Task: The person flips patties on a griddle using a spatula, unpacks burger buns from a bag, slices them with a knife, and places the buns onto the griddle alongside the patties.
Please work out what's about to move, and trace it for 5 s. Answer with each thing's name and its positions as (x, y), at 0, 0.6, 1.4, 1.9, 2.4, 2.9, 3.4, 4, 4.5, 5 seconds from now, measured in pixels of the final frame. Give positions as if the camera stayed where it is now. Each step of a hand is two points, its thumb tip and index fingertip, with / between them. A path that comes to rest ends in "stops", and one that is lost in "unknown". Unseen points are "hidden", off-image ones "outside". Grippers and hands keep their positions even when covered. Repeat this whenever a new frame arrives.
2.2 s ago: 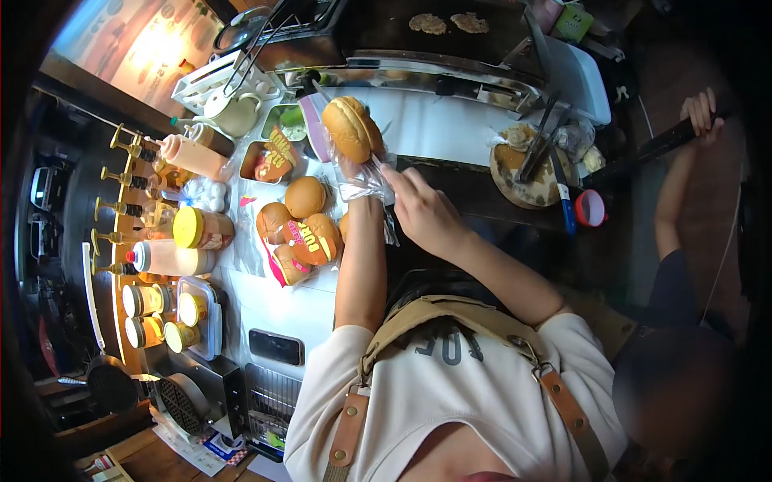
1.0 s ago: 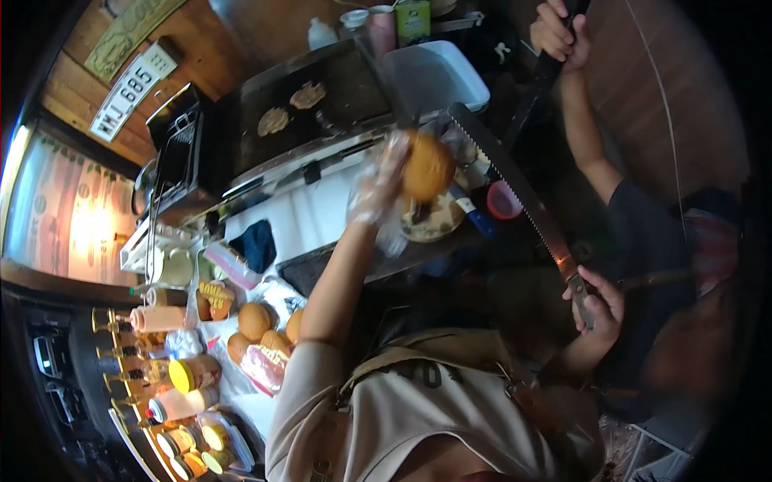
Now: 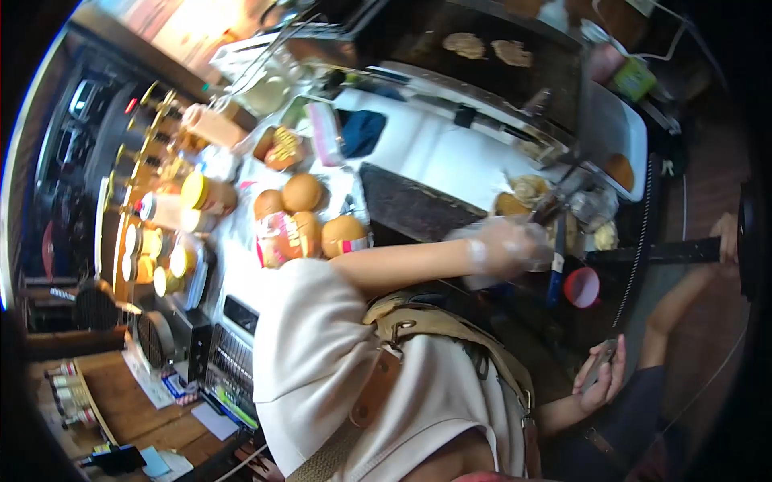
burger bun: (344, 237) (342, 242) (330, 179) (364, 164) (383, 166) (391, 148) (396, 137) (418, 141) (413, 144) (404, 152)
long serrated bread knife: (630, 283) (576, 247) (362, 208) (371, 209) (393, 205) (398, 196) (397, 179) (431, 189) (437, 203) (423, 197)
left hand: (515, 256)/(525, 243) (336, 245)/(336, 225) (299, 184)/(317, 165) (331, 151)/(355, 142) (351, 152)/(378, 143) (362, 132)/(383, 122) (362, 127)/(390, 118) (409, 115)/(424, 117) (403, 121)/(421, 124) (393, 132)/(412, 131)
right hand: (608, 364)/(621, 331) (558, 363)/(571, 321) (396, 285)/(389, 258) (394, 290)/(389, 258) (405, 287)/(406, 254) (410, 259)/(408, 223) (404, 235)/(403, 198) (438, 248)/(440, 215) (491, 262)/(486, 253) (432, 255)/(438, 222)

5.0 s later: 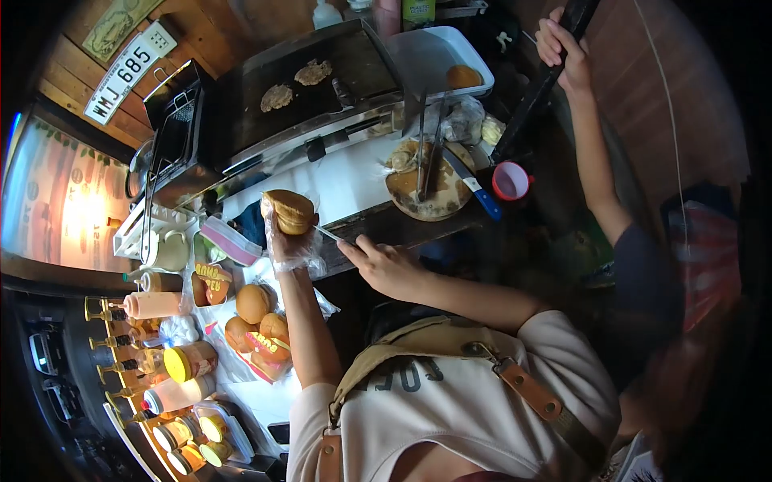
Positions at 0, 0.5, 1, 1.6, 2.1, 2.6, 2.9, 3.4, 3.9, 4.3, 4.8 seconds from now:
burger bun: (289, 212) (279, 224) (272, 234) (227, 266) (245, 294) (278, 286) stops
long serrated bread knife: (323, 231) (316, 241) (311, 251) (344, 279) (358, 245) (330, 227) stops
left hand: (267, 205)/(281, 193) (254, 219)/(269, 207) (239, 227)/(259, 216) (196, 270)/(211, 252) (251, 302)/(233, 275) (294, 288)/(270, 265) (298, 287)/(265, 255) (302, 299)/(265, 270) (317, 290)/(273, 265) (470, 78)/(461, 62) (476, 70)/(470, 74)
right hand: (364, 264)/(346, 238) (354, 271)/(335, 246) (358, 282)/(337, 262) (418, 287)/(386, 279) (395, 268)/(377, 255) (367, 251)/(354, 239) (370, 254)/(355, 239) (462, 62)/(467, 52) (448, 68)/(453, 38) (531, 166)/(541, 148) (608, 205)/(613, 195)

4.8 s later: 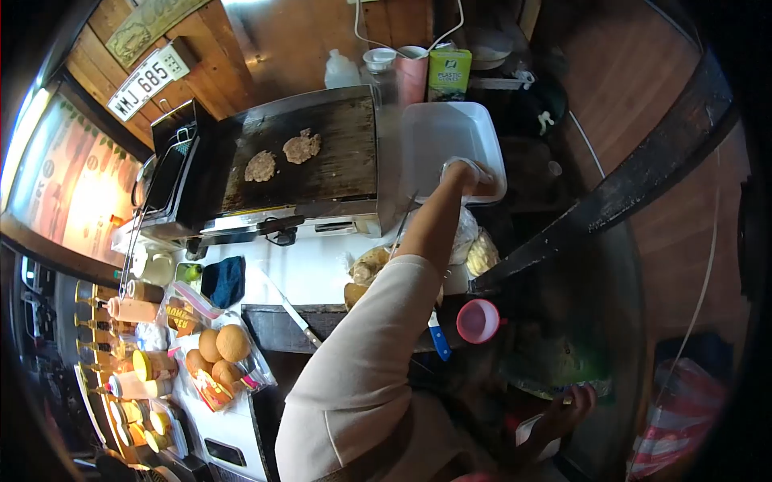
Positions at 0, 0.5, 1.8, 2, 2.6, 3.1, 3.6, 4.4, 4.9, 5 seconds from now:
burger bun: (482, 183) (486, 175) (282, 293) (214, 334) (196, 345) (199, 344) (191, 344) stops
metal spatula: (285, 220) (285, 220) (285, 220) (277, 220) (255, 221) (288, 145) (306, 137) (262, 151) (260, 193) (254, 197)
burger patty: (302, 147) (302, 147) (302, 147) (302, 147) (302, 147) (289, 131) (304, 125) (305, 137) (305, 144) (305, 144)
left hand: (488, 174)/(482, 174) (491, 164)/(487, 161) (273, 285)/(262, 273) (209, 330)/(198, 313) (189, 345)/(182, 335) (193, 349)/(186, 338) (184, 348)/(173, 338) (183, 353)/(173, 344) stops
right hand: (564, 392)/(575, 385) (566, 385)/(577, 374) (235, 280)/(213, 256) (214, 235)/(202, 216) (280, 219)/(289, 214) (299, 158)/(303, 152) (321, 149)/(327, 139) (304, 173)/(298, 161) (292, 204)/(296, 194) (283, 205)/(288, 198)

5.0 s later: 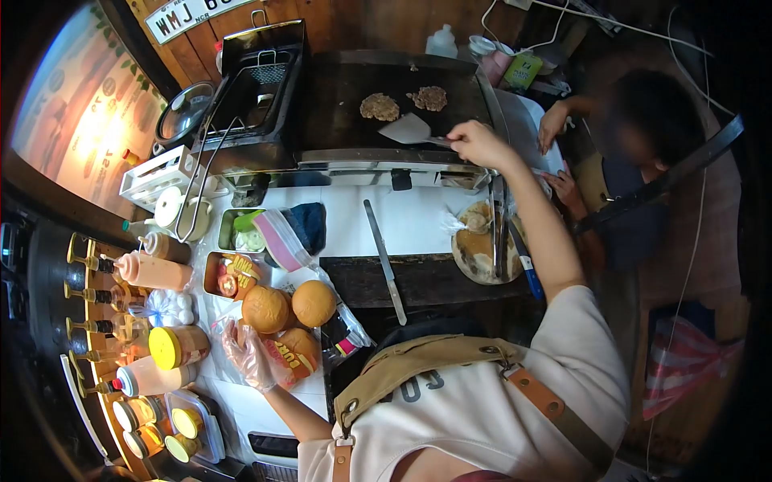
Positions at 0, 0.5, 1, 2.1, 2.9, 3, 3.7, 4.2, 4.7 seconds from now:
burger bun: (267, 308) (267, 308) (267, 308) (267, 308) (270, 310) (273, 310) (250, 309) (350, 121) (333, 102)
metal spatula: (410, 130) (394, 76) (425, 65) (413, 79) (423, 101) (407, 107) (423, 88) (448, 64) (411, 69)
burger patty: (380, 107) (382, 71) (406, 107) stops
left hand: (250, 329)/(232, 319) (268, 324)/(249, 316) (404, 290)/(387, 281) (314, 322)/(294, 279) (281, 322)/(267, 285) (282, 322)/(266, 287) (276, 325)/(241, 281) (382, 123)/(359, 90) (364, 90)/(335, 78)
right hand: (452, 143)/(449, 138) (418, 105)/(418, 91) (459, 109)/(460, 93) (460, 76)/(453, 72) (475, 111)/(466, 101) (458, 107)/(448, 101) (471, 61)/(458, 60) (510, 59)/(495, 52) (467, 81)/(455, 72)

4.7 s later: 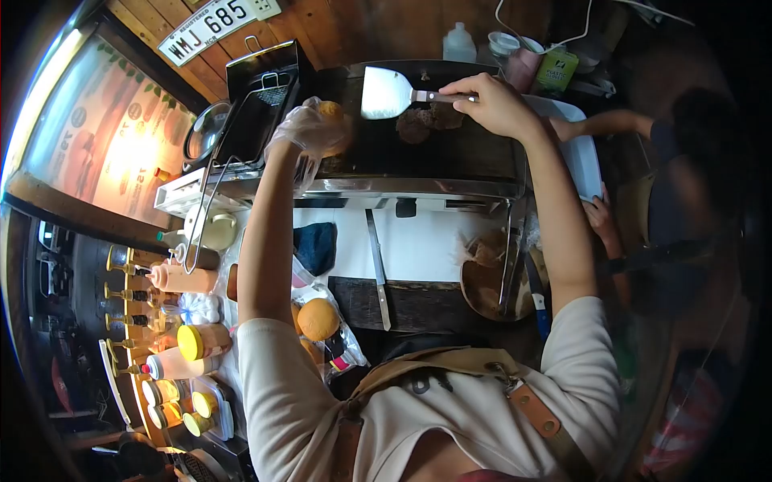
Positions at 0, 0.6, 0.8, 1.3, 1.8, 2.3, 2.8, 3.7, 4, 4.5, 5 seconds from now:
burger bun: (330, 127) (332, 110) (333, 111) (353, 118) (342, 104) stops
burger bun: (317, 319) (317, 319) (317, 319) (317, 319) (317, 319) (321, 316) (307, 310) (360, 156) (353, 150) (358, 156) (395, 110)
metal spatula: (391, 94) (369, 138) (368, 133) (380, 121) (416, 121) (388, 110) (407, 117) (419, 121) (424, 124) (402, 165) (426, 109)
left hand: (345, 122)/(320, 108) (355, 108)/(332, 110) (343, 108)/(338, 100) (360, 137)/(348, 122) (315, 202)/(306, 190) (322, 325)/(313, 298) (304, 322)/(294, 293) (374, 149)/(360, 148) (371, 151)/(348, 147) (359, 125)/(345, 123) (385, 110)/(382, 90)
right hand: (457, 102)/(444, 91) (427, 131)/(416, 122) (423, 127)/(413, 121) (420, 116)/(411, 113) (453, 84)/(451, 86) (456, 91)/(444, 88) (490, 120)/(476, 111) (467, 99)/(458, 95) (480, 102)/(467, 98) (459, 145)/(450, 140) (460, 117)/(455, 111)

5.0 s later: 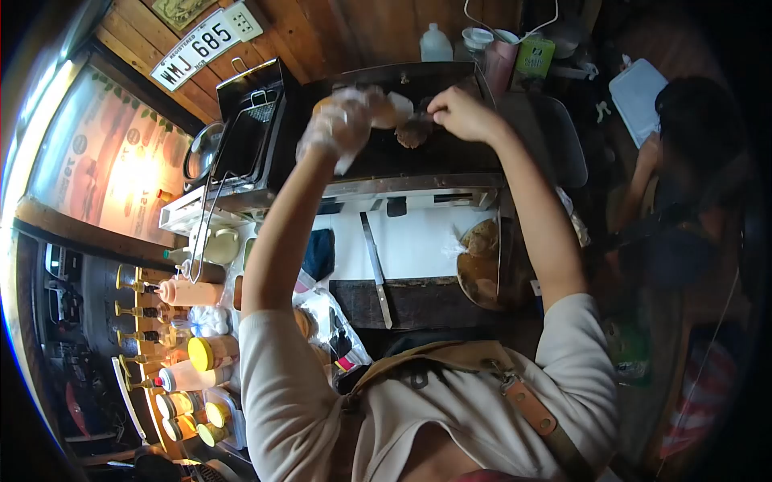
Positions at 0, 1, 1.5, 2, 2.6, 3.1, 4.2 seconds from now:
burger bun: (376, 114) (373, 127) stops
metal spatula: (402, 110) (453, 90) (462, 88) (425, 104) (416, 136) (423, 130) (417, 110)
left hand: (364, 115)/(360, 97) (370, 142)/(368, 127) (340, 179)/(336, 152) (293, 263)/(281, 239) (281, 310)/(267, 294) (280, 337)/(256, 320) (273, 348)/(250, 337)
right hand: (434, 114)/(429, 108) (497, 110)/(492, 103) (507, 104)/(499, 96) (476, 121)/(470, 112) (470, 150)/(464, 142) (475, 128)/(468, 126) (476, 136)/(469, 123)

